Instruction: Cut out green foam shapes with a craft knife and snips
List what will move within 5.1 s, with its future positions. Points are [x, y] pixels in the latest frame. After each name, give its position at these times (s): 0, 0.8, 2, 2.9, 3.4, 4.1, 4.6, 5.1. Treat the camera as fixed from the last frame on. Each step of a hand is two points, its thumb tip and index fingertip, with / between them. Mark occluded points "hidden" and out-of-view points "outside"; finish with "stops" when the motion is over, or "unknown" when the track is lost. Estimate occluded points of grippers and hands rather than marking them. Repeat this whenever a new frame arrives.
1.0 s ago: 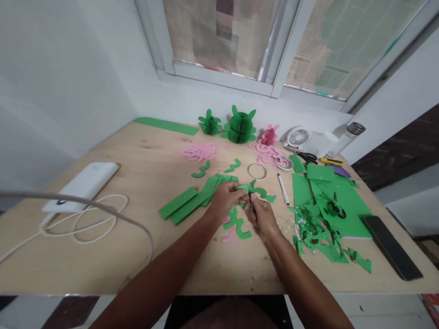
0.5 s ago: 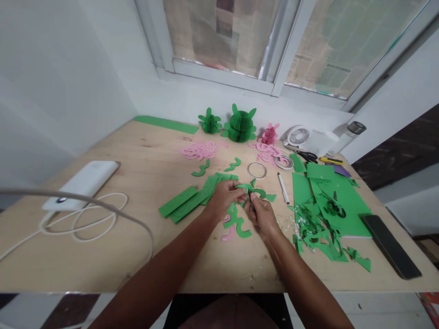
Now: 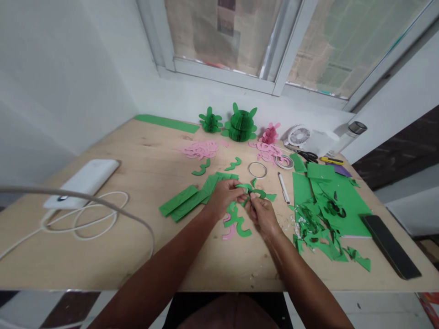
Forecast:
small black snips: [252, 203] [273, 192] [274, 193] [268, 198] [281, 190] [276, 192] [272, 193] [271, 195]
wavy green foam cutout: [246, 187] [253, 187] [254, 190] [255, 209] [263, 198] [253, 193] stops
left hand: [247, 191]/[244, 191] [248, 190]/[241, 188] [251, 194]/[247, 195] [252, 209]/[249, 211] [252, 195]/[252, 186] [249, 197]/[248, 200] [247, 198]/[251, 198] [248, 193]/[252, 193]
right hand: [251, 192]/[250, 211] [263, 190]/[262, 192] [261, 191]/[261, 194] [254, 201]/[257, 207] [268, 189]/[269, 194] [265, 189]/[262, 191] [261, 194]/[261, 195] [259, 198]/[259, 198]

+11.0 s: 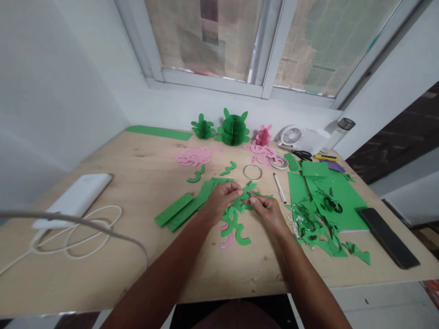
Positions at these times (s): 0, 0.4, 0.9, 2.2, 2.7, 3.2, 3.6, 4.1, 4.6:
small black snips: [254, 196] [254, 196] [254, 196] [266, 193] [269, 195] [268, 195] [265, 194] [262, 196] [255, 198]
left hand: [245, 192]/[241, 193] [246, 192]/[241, 194] [245, 193]/[241, 194] [246, 193]/[247, 194] [247, 202]/[255, 194] [246, 198]/[243, 199] [248, 197]/[242, 197] [244, 193]/[239, 193] [246, 191]/[238, 189]
right hand: [249, 199]/[245, 207] [249, 199]/[247, 208] [249, 200]/[246, 208] [254, 195]/[259, 200] [260, 194]/[266, 202] [264, 189]/[262, 201] [255, 194]/[256, 197] [264, 191]/[256, 199] [249, 199]/[246, 204]

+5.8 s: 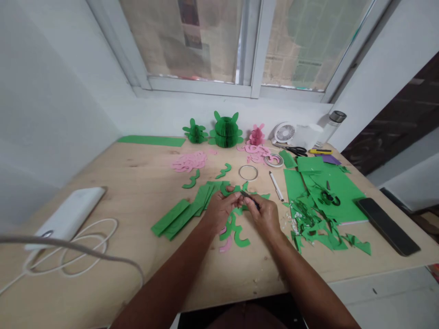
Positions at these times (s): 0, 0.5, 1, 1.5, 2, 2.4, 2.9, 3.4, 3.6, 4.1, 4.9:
small black snips: [251, 199] [251, 199] [253, 198] [252, 199] [252, 199] [252, 198] [256, 195] [264, 194] [261, 196] [264, 191] [264, 190]
wavy green foam cutout: [237, 190] [237, 190] [237, 190] [237, 190] [237, 190] [237, 190] [238, 190] [244, 194] [242, 194] [242, 191] [241, 201]
left hand: [243, 194]/[236, 194] [243, 195]/[235, 194] [243, 195]/[235, 194] [243, 195]/[237, 195] [243, 195]/[236, 195] [243, 195]/[236, 195] [243, 195]/[236, 195] [248, 199]/[241, 198] [247, 196]/[241, 200] [239, 191]/[237, 193] [173, 220]/[171, 216]
right hand: [246, 200]/[242, 204] [246, 199]/[243, 204] [247, 198]/[245, 200] [246, 199]/[243, 200] [246, 199]/[243, 203] [247, 199]/[243, 202] [249, 197]/[247, 199] [253, 193]/[256, 201] [252, 195]/[254, 203] [253, 192]/[257, 198] [257, 191]/[259, 187]

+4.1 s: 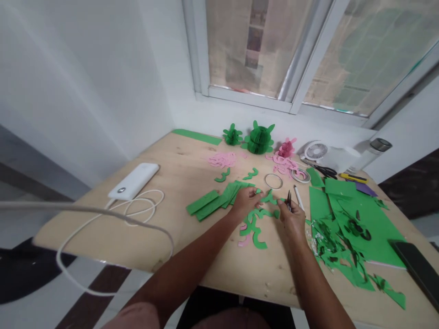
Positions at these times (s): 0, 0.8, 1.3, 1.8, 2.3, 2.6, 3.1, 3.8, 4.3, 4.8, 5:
small black snips: [289, 201] [288, 201] [284, 204] [286, 202] [284, 202] [282, 200] [272, 209] [270, 210] [271, 205] [284, 203] [283, 203]
wavy green foam cutout: [267, 196] [264, 206] [264, 206] hidden hidden hidden hidden hidden hidden hidden hidden
rectangular green foam strip: [202, 202] [207, 202] [215, 195] [271, 210] [271, 211] [267, 210] [263, 206] [262, 207] [257, 195] [262, 197] [261, 197]
left hand: [265, 195]/[263, 196] [203, 206]/[202, 202] [215, 197]/[209, 198] [275, 207]/[266, 209] [272, 205]/[266, 208] [268, 202]/[261, 205] [264, 197]/[258, 200] [264, 197]/[257, 201] [258, 191]/[252, 192] [268, 205]/[264, 205] [269, 205]/[266, 206]
right hand: [279, 199]/[280, 207] [281, 200]/[282, 197] [276, 203]/[273, 201] [277, 202]/[279, 210] [274, 202]/[276, 209] [276, 201]/[272, 207] [274, 201]/[271, 221] [271, 202]/[268, 223] [263, 207]/[265, 215] [273, 202]/[274, 206] [276, 202]/[274, 208]

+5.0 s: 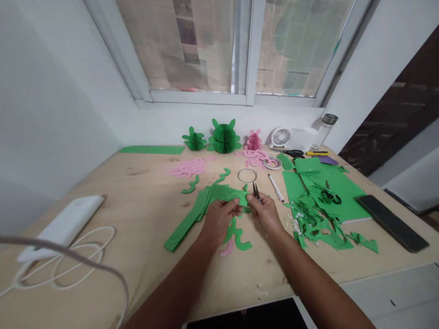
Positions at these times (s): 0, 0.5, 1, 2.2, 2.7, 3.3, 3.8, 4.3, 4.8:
small black snips: [257, 194] [246, 207] stops
rectangular green foam strip: [230, 195] [216, 191] [225, 188] [224, 194] stops
left hand: [242, 200]/[240, 202] [230, 191]/[227, 197] [240, 187]/[238, 195] [240, 191]/[238, 201] stops
right hand: [248, 195]/[250, 202] [245, 195]/[236, 207] [249, 194]/[240, 207] [247, 193]/[240, 208] stops

